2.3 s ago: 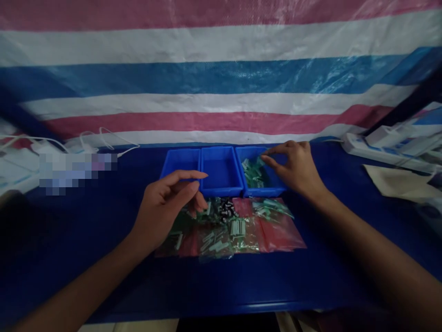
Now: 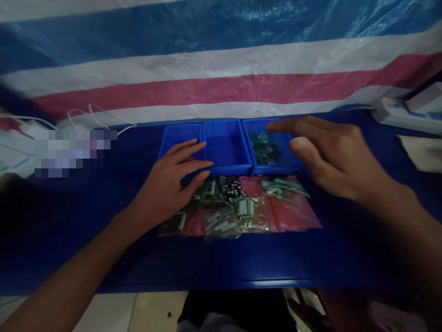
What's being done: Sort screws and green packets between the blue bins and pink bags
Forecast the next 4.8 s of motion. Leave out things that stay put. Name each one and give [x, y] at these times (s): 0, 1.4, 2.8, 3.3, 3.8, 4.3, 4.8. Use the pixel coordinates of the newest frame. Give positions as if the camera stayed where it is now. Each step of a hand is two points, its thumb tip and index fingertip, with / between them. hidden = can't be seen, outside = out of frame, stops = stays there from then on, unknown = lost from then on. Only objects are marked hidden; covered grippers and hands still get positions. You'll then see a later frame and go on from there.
green packet of screws and white plugs: [251, 213] [250, 223] [242, 191] [229, 175] [241, 188] [233, 195] [237, 177]
right hand: [286, 143]/[262, 135] [242, 231]/[225, 207] [242, 195]/[237, 185] [252, 195]/[246, 183] [261, 183]/[243, 188] [248, 186]/[251, 177] [260, 185]/[239, 176]

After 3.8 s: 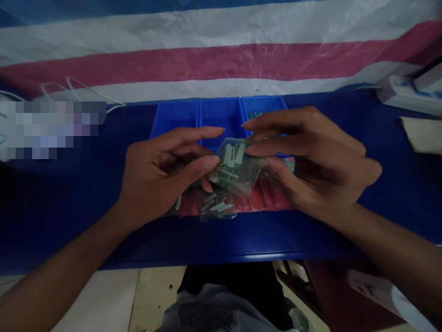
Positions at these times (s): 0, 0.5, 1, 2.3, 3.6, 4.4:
green packet of screws and white plugs: [236, 165] [227, 171] [232, 153] [263, 127] stops
green packet of screws and white plugs: hidden hidden hidden [286, 168] [237, 155] [275, 100]
left hand: [221, 158]/[226, 132] [202, 162]/[233, 144] [220, 159]/[213, 161] [195, 130]/[201, 141] [218, 150]/[228, 134] [196, 126]/[198, 117]
right hand: [257, 159]/[238, 163] [244, 161]/[247, 152] [256, 162]/[234, 147] [278, 169]/[275, 166] [248, 159]/[257, 138] [275, 104]/[286, 86]

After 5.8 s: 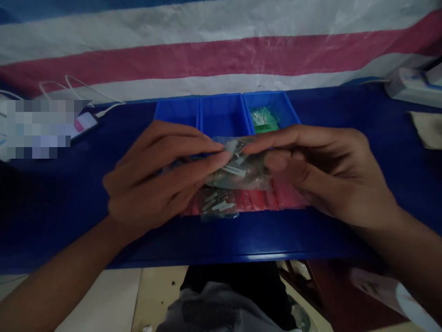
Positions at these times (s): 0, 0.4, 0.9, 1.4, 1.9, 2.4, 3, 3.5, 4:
green packet of screws and white plugs: [240, 163] [232, 172] [239, 167] [271, 110] [265, 123] stops
green packet of screws and white plugs: [219, 204] [219, 204] [219, 204] [219, 204] [219, 204] [219, 204] [224, 218] [243, 169] [247, 178]
left hand: [218, 172]/[245, 162] [222, 155]/[222, 125] [218, 161]/[242, 163] [216, 141]/[216, 119] [193, 123]/[193, 124] [184, 125]/[191, 124] [195, 134]/[209, 127] unknown
right hand: [255, 166]/[239, 159] [255, 167]/[248, 151] [251, 162]/[244, 127] [280, 121]/[285, 106] [281, 124]/[275, 125] [233, 218]/[222, 203] [231, 228]/[217, 226] [257, 158]/[246, 153] unknown

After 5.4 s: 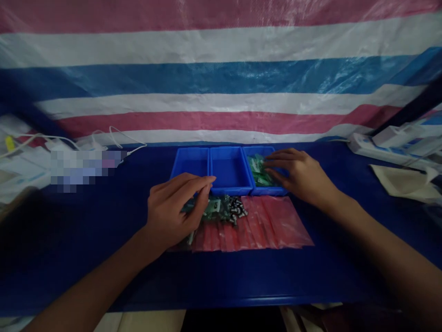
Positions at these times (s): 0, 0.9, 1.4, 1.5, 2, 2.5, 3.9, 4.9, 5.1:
green packet of screws and white plugs: [220, 207] [219, 212] [253, 192] [250, 199] [233, 178] [248, 191] [264, 173] stops
green packet of screws and white plugs: hidden hidden [216, 208] [216, 208] [216, 208] [216, 208] [216, 208] [233, 181] [240, 199]
left hand: [205, 184]/[220, 182] [216, 185]/[220, 179] [216, 192]/[226, 182] [220, 194]/[235, 171] [223, 188]/[224, 193] [224, 200]/[238, 175] [209, 168]/[213, 174] [229, 190]/[226, 182] [230, 191]/[231, 176]
right hand: [267, 167]/[262, 165] [226, 220]/[217, 221] [255, 185]/[255, 175] [249, 190]/[248, 185] [252, 206]/[240, 189] [256, 195]/[263, 166] [238, 219]/[230, 219] [249, 207]/[245, 184] [248, 208]/[238, 206]

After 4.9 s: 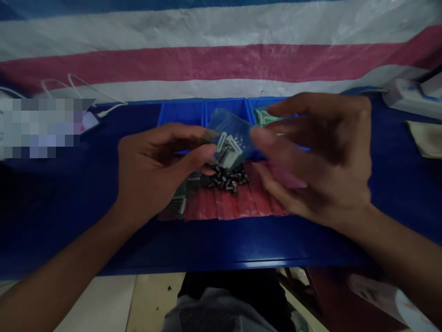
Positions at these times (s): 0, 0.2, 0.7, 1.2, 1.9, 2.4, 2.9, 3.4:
green packet of screws and white plugs: [229, 138] [237, 161] [233, 146] [275, 119] [274, 123] stops
green packet of screws and white plugs: hidden hidden hidden [182, 174] [168, 182] [171, 179] [232, 176] [239, 181]
green packet of screws and white plugs: [175, 207] [175, 207] [175, 207] [175, 207] [166, 204] [172, 190] [233, 190] [233, 192]
left hand: [222, 147]/[216, 135] [222, 148]/[225, 126] [219, 146]/[225, 146] [196, 115]/[202, 121] [168, 102]/[178, 106] [158, 99]/[172, 104] [182, 121]/[192, 121] [203, 143]/[224, 134]
right hand: [249, 169]/[245, 130] [247, 170]/[234, 166] [252, 173]/[255, 147] [284, 113]/[286, 98] [171, 214]/[167, 206] [182, 188]/[182, 187] [247, 183]/[242, 184] [268, 163]/[259, 166]

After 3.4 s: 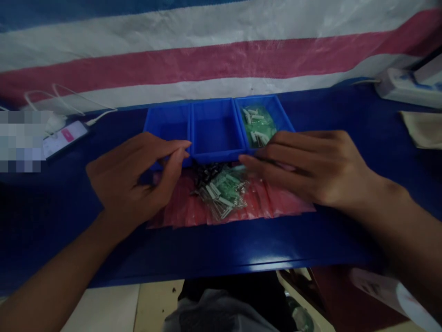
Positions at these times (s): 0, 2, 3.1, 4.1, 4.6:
green packet of screws and white plugs: [227, 187] [225, 170] [214, 162] [255, 126] [257, 124]
left hand: [185, 152]/[203, 142] [200, 168]/[203, 137] [204, 170]/[211, 177] [190, 149]/[199, 153] [192, 148]/[201, 154]
right hand: [254, 168]/[246, 171] [234, 174]/[231, 141] [243, 185]/[219, 164] [258, 140]/[242, 129] [254, 160]/[260, 154]

